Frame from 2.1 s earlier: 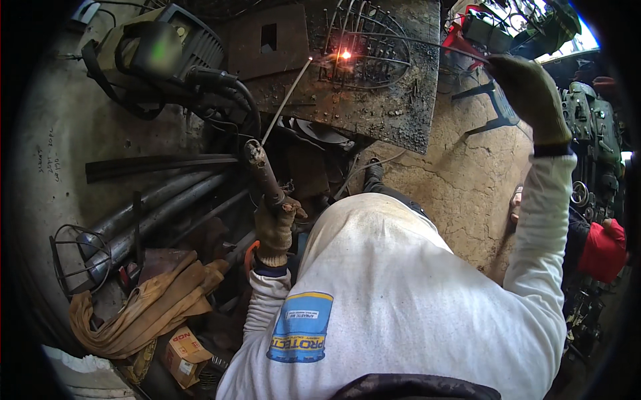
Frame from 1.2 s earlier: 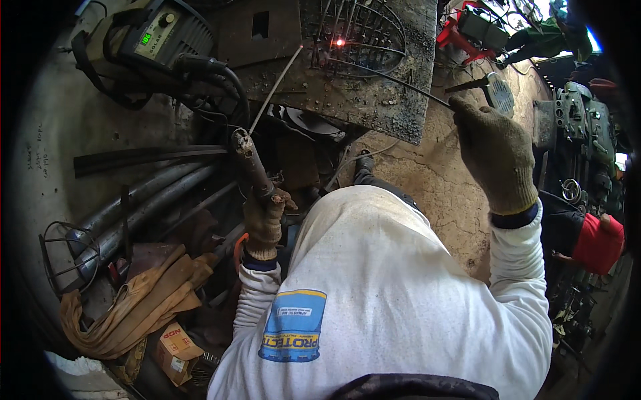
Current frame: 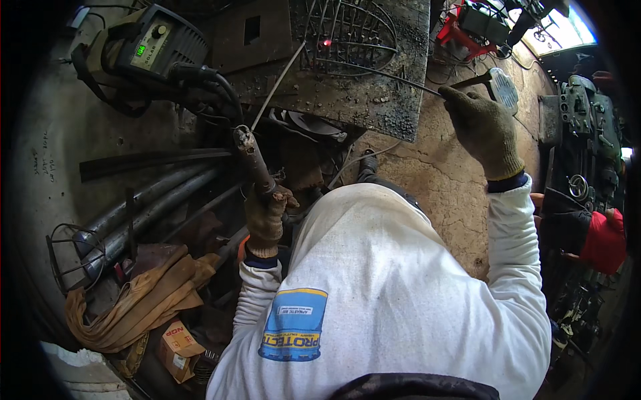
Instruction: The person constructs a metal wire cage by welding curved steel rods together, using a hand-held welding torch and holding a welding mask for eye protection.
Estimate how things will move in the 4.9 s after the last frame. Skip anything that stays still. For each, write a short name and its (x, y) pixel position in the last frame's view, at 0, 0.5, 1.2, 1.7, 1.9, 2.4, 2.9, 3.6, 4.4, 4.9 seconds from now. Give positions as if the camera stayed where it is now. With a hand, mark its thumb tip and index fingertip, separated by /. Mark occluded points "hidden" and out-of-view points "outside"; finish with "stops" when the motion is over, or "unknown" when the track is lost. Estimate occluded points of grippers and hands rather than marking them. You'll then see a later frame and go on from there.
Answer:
welding electrode holder (torch): (252, 160) (242, 173) (310, 173) (411, 198) (421, 176) (459, 109) outside hidden outside hidden
long thin straight metal rod: (384, 74) (414, 84) (417, 42) (398, 17) (393, 16) (375, 19) (382, 32) stops
left hand: (282, 195)/(280, 187) (275, 204)/(277, 195) (314, 206)/(304, 191) (397, 225)/(365, 208) (400, 212)/(370, 193) (451, 164)/(412, 149) (490, 27)/(465, 26) (522, 31)/(505, 19) (459, 80)/(449, 77) (448, 79)/(437, 77)
right hand: (452, 105)/(444, 93) (473, 136)/(468, 122) (450, 82)/(443, 73) (440, 43)/(429, 33) (432, 32)/(420, 26) (406, 27)/(397, 24) (503, 61)/(467, 25) outside outside (460, 60)/(446, 54)

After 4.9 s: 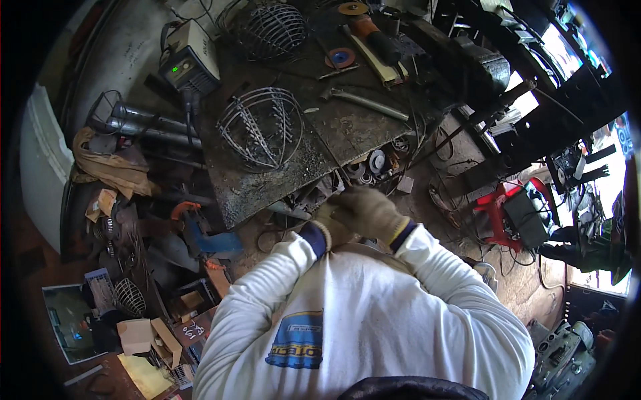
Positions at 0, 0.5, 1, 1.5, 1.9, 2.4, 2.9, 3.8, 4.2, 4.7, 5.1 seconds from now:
left hand: (351, 224)/(350, 216) (354, 226)/(357, 212) (312, 219)/(309, 208) (177, 244)/(183, 240) (179, 238)/(178, 241) (193, 241)/(195, 239) (203, 242)/(201, 238) (152, 270)/(151, 270) (157, 262)/(158, 263) (154, 260)/(155, 261) (149, 247)/(148, 245)
right hand: (341, 210)/(339, 197) (316, 212)/(317, 205) (287, 234)/(280, 226) (191, 260)/(182, 242) (178, 275)/(169, 270) (184, 275)/(171, 272) (173, 264)/(167, 243) (200, 237)/(202, 230) (203, 237)/(205, 230) (205, 241)/(208, 232) (210, 242)/(217, 234)

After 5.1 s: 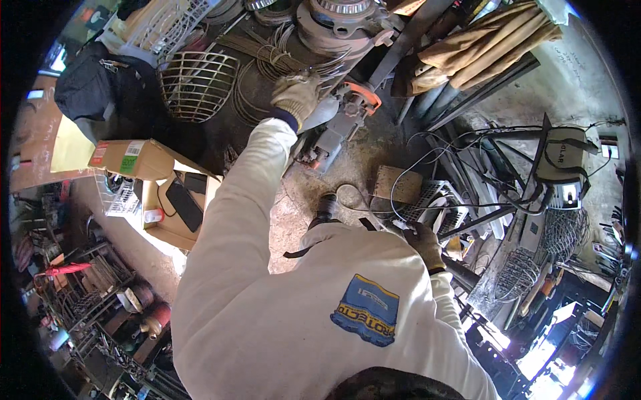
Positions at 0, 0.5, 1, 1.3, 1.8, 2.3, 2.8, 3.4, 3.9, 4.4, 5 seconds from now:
curved steel rod: hidden hidden hidden (282, 65) (271, 86) (452, 208) (486, 318) (477, 353) (489, 359) (521, 295) (518, 264)
left hand: (318, 88)/(314, 79) (328, 80)/(322, 75) (321, 50)/(304, 49) (278, 39)/(281, 46) (235, 42)/(245, 45) (435, 140)/(441, 150) (482, 289)/(480, 271) (468, 342)/(472, 339) (491, 350)/(480, 346) (510, 290)/(513, 284) (502, 259)/(506, 253)
right hand: (404, 230)/(409, 224) (406, 238)/(411, 233) (407, 237)/(410, 231) (404, 238)/(409, 233) (402, 235)/(407, 226) (432, 258)/(434, 238) (465, 349)/(457, 345) (470, 373)/(467, 360) (490, 376)/(479, 373) (518, 311)/(518, 304) (515, 284)/(517, 277)

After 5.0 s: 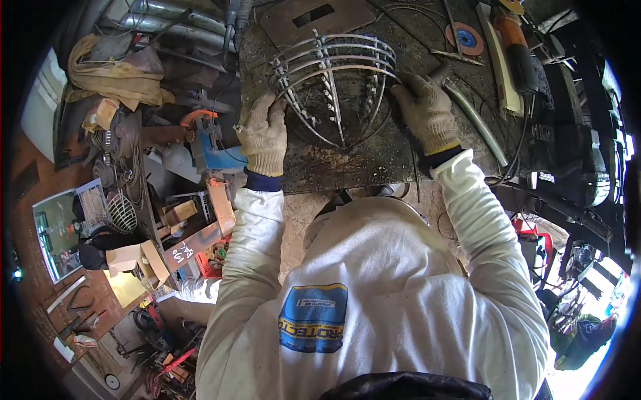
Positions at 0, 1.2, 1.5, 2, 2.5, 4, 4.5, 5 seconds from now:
right hand: (398, 86)/(400, 75) (406, 88)/(407, 77) (403, 87)/(405, 77) (405, 88)/(407, 79) (404, 88)/(406, 77) (409, 83)/(414, 76) (414, 83)/(418, 75) (421, 77)/(422, 68)

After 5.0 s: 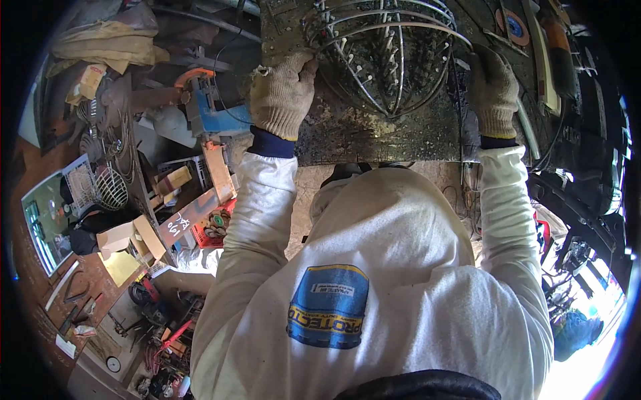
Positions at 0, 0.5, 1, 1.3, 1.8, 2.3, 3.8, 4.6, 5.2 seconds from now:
left hand: (313, 62)/(309, 56) (312, 60)/(304, 53) (309, 61)/(299, 52) (313, 60)/(306, 54) (313, 58)/(307, 54) (309, 62)/(306, 52) (304, 57)/(298, 50) (314, 43)/(310, 29) (352, 33)/(353, 23)
right hand: (472, 54)/(473, 44) (466, 53)/(466, 43) (463, 57)/(463, 49) (470, 54)/(469, 44) (471, 52)/(470, 42) (474, 49)/(473, 38) (451, 52)/(453, 44) stops

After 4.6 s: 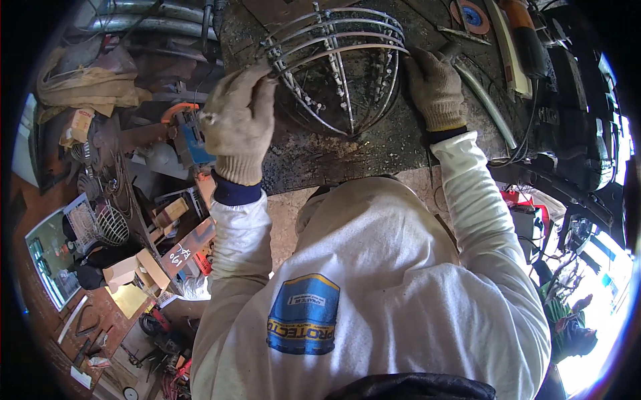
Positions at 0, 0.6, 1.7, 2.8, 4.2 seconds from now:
curved steel rod: (338, 49) (342, 48) (343, 49) (348, 49) (309, 45)
left hand: (268, 79)/(262, 66) (301, 62)/(300, 53) (299, 63)/(297, 53) (295, 68)/(295, 56) (272, 67)/(269, 55)
right hand: (408, 59)/(410, 48) (408, 60)/(411, 49) (410, 63)/(413, 54) (462, 123)/(466, 108) (554, 167)/(559, 172)

